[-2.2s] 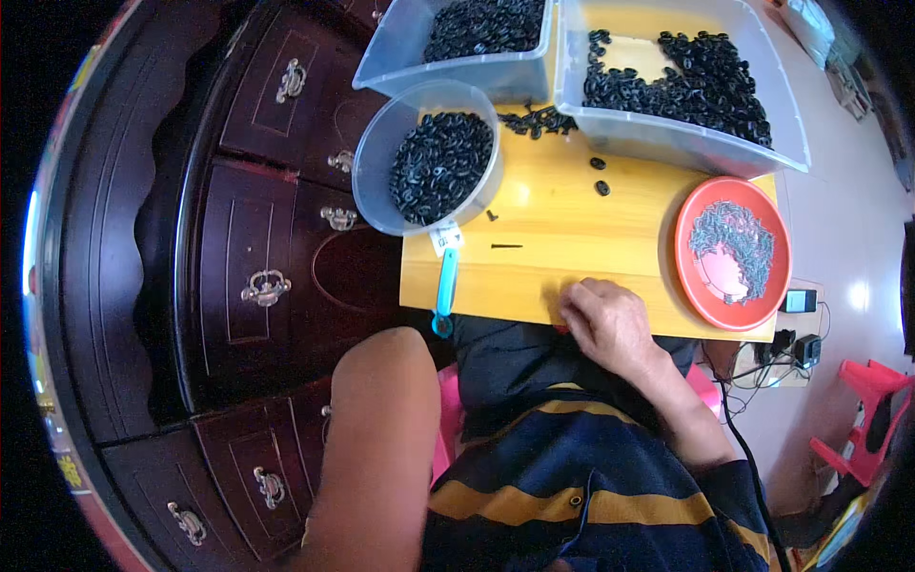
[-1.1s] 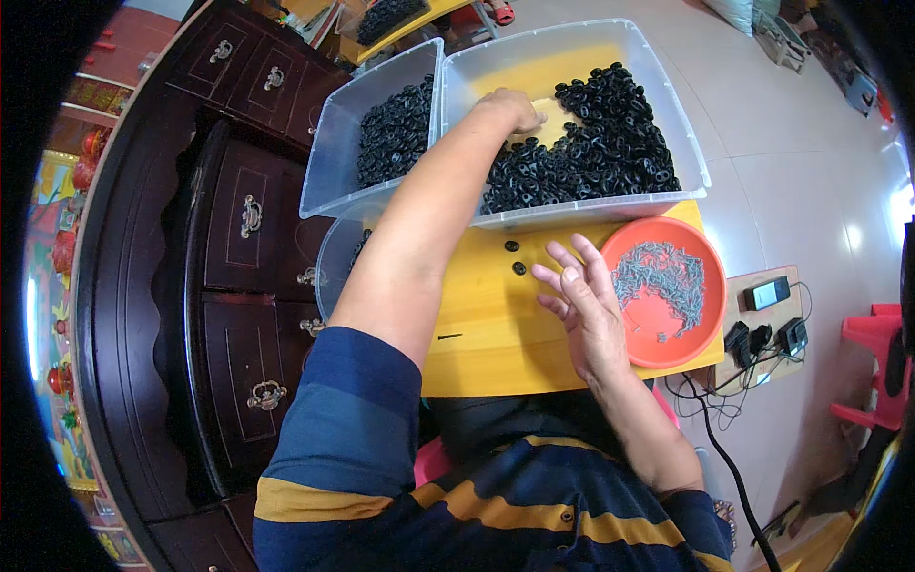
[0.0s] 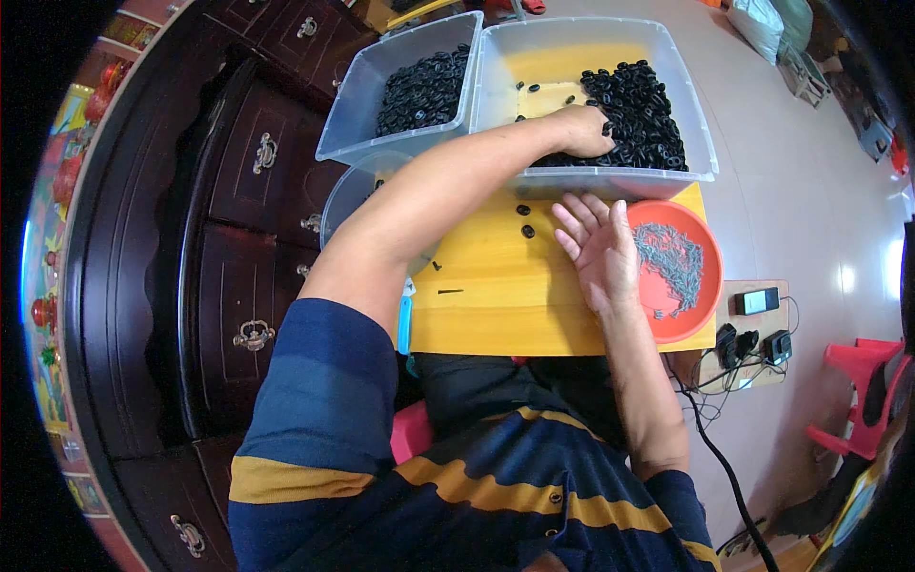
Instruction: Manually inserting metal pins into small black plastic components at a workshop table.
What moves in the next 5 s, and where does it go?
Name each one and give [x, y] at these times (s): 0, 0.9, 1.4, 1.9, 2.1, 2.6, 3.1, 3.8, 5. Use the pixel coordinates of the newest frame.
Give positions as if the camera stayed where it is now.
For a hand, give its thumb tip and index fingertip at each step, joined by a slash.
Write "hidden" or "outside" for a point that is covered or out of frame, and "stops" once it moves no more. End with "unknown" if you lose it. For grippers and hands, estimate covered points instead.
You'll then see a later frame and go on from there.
yellow wooden table: [529, 257] [529, 257] [529, 257] [529, 257] [529, 257] [529, 257] [529, 257] [504, 207] [499, 190]
handful of black plastic parts: [603, 136] [521, 227] [549, 245] [545, 266] [532, 200] stops
left hand: [611, 144]/[597, 143] [526, 200]/[534, 215] [555, 245]/[551, 233] [505, 251]/[524, 235] [477, 259]/[486, 242] [521, 331]/[515, 320] [495, 319]/[494, 317] [495, 252]/[497, 249] [575, 399]/[575, 389]
right hand: [625, 200]/[582, 196] [576, 248]/[556, 226] [566, 252]/[564, 224] [569, 250]/[562, 221] [568, 267]/[564, 233] [546, 330]/[552, 296] [562, 312]/[559, 286] [558, 245]/[561, 223] [572, 215]/[575, 194]

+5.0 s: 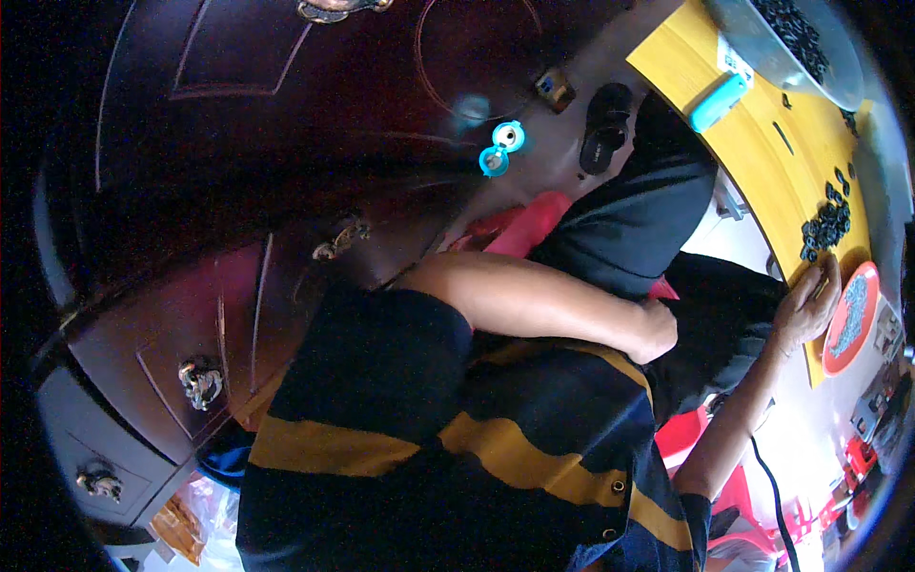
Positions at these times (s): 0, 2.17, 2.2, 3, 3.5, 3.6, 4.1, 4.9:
yellow wooden table: [801, 164] [801, 164] [801, 164] [801, 164] [801, 164] [801, 164] [801, 164] [811, 144]
left hand: [645, 352]/[648, 338] [601, 164]/[588, 159] [601, 164]/[588, 160] [583, 197]/[576, 187] [561, 150]/[555, 137] [560, 151]/[552, 142] [608, 242]/[604, 236] [615, 270]/[610, 266]
right hand: [820, 264]/[832, 253] [820, 281]/[829, 270] [821, 281]/[829, 270] [818, 265]/[828, 256] outside outside outside [813, 234]/[801, 210]

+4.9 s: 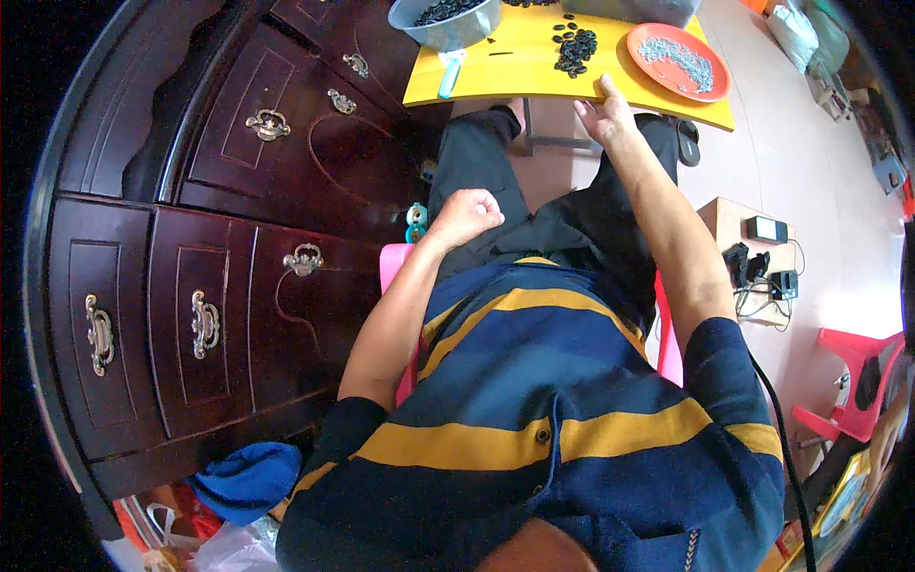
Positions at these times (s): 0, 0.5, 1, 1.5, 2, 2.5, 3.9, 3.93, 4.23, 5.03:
yellow wooden table: [550, 43] [557, 48] [567, 85] stops
left hand: [502, 217]/[496, 217] [500, 207]/[495, 208] [540, 178]/[535, 179] [582, 177]/[579, 178] [594, 166]/[596, 161] [595, 115]/[611, 111] [674, 122]/[672, 118] [674, 123]/[671, 118] [666, 119]/[661, 113] [665, 122]/[660, 119]
right hand: [603, 74]/[591, 77] [605, 94]/[600, 96] [625, 142]/[615, 141] [600, 173]/[587, 179] [603, 176]/[600, 173] [589, 184]/[584, 177] [582, 179]/[578, 176] stops

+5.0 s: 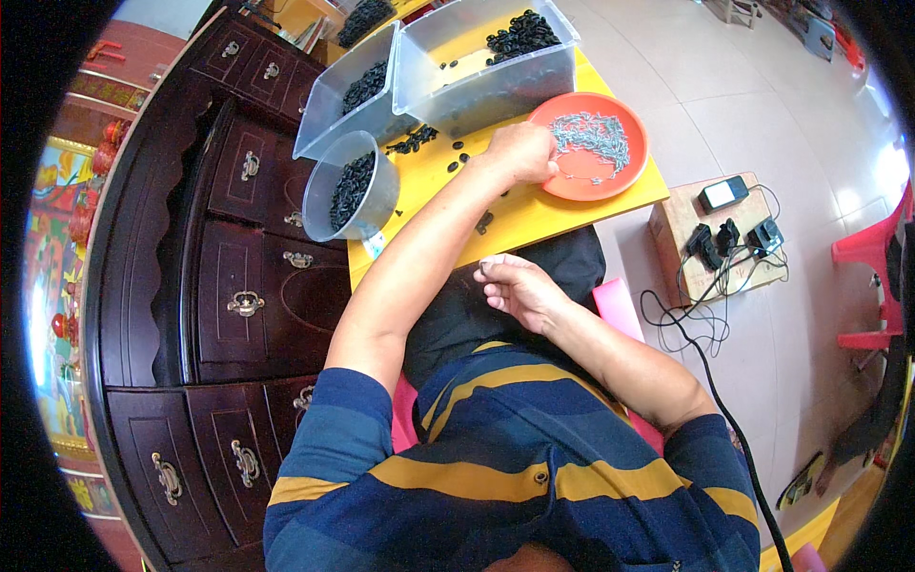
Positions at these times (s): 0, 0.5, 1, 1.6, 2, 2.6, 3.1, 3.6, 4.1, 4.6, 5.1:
left hand: [549, 166]/[546, 164] [549, 162]/[542, 160] [524, 187]/[517, 189] [479, 269]/[475, 267] [476, 270]/[476, 266] [471, 263]/[468, 270] [475, 271]/[476, 271] [474, 269]/[476, 275] [480, 272]/[484, 278] [481, 271]/[483, 278] [488, 272]/[489, 278]
right hand: [487, 268]/[484, 264] [486, 267]/[483, 263] [499, 257]/[498, 248] [495, 260]/[489, 270] [493, 260]/[489, 269] [488, 263]/[489, 273] [490, 261]/[488, 272] [487, 265]/[487, 276] [490, 261]/[493, 268] [517, 231]/[518, 241] [576, 154]/[592, 151]

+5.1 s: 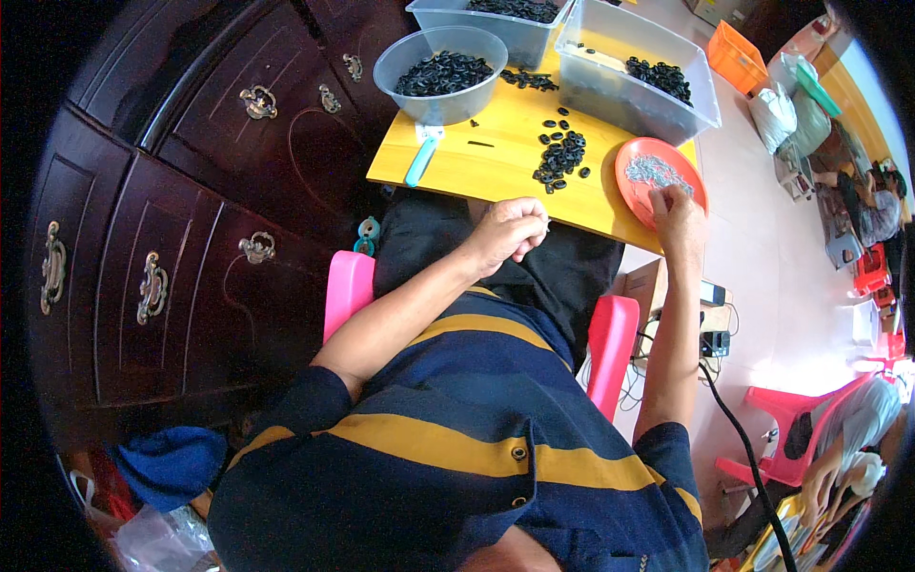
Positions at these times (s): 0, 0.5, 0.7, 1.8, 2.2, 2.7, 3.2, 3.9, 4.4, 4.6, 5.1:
small metal pin: hidden [562, 244] hidden hidden hidden hidden [545, 233] stops
left hand: [545, 227]/[542, 233] [552, 247]/[545, 250] [551, 248]/[545, 247] [540, 237]/[529, 249] [549, 247]/[535, 250] [548, 248]/[547, 250] [538, 229]/[537, 232] [542, 232]/[542, 237] stops
right hand: [656, 191]/[665, 197] [578, 236]/[577, 247] [562, 240]/[559, 250] [622, 217]/[624, 217] [554, 253]/[548, 260] [558, 253]/[554, 258] [558, 241]/[552, 243] [557, 243]/[556, 234] stops

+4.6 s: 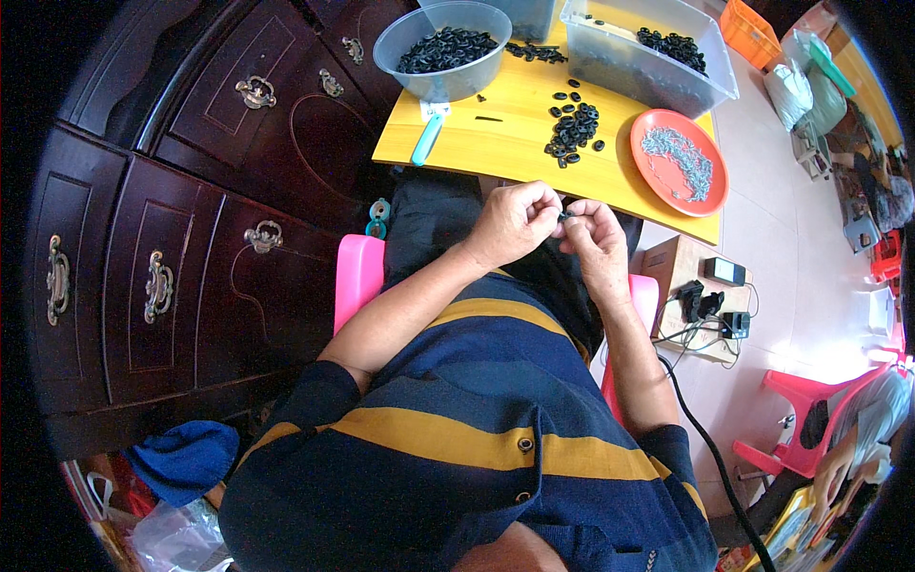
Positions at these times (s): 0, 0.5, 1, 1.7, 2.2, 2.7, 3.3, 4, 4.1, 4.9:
small black oval plastic part: [563, 216] [564, 216] [562, 216] [568, 210] [617, 199] [618, 199] [618, 199] [584, 202] stops
small black oval plastic part: hidden hidden [564, 163] [564, 163] [578, 172] [590, 181] [588, 188] [571, 188] stops
left hand: [554, 210]/[555, 214] [554, 211]/[555, 215] [553, 210]/[554, 214] [557, 208]/[562, 205] [575, 182]/[575, 158] [587, 197]/[586, 177] [586, 192]/[589, 195] [571, 199]/[579, 181] [570, 199]/[579, 180] [565, 193]/[570, 185]
right hand: [569, 220]/[569, 211] [567, 220]/[568, 212] [569, 219]/[568, 209] [575, 215]/[573, 208] [618, 205]/[617, 198] unknown

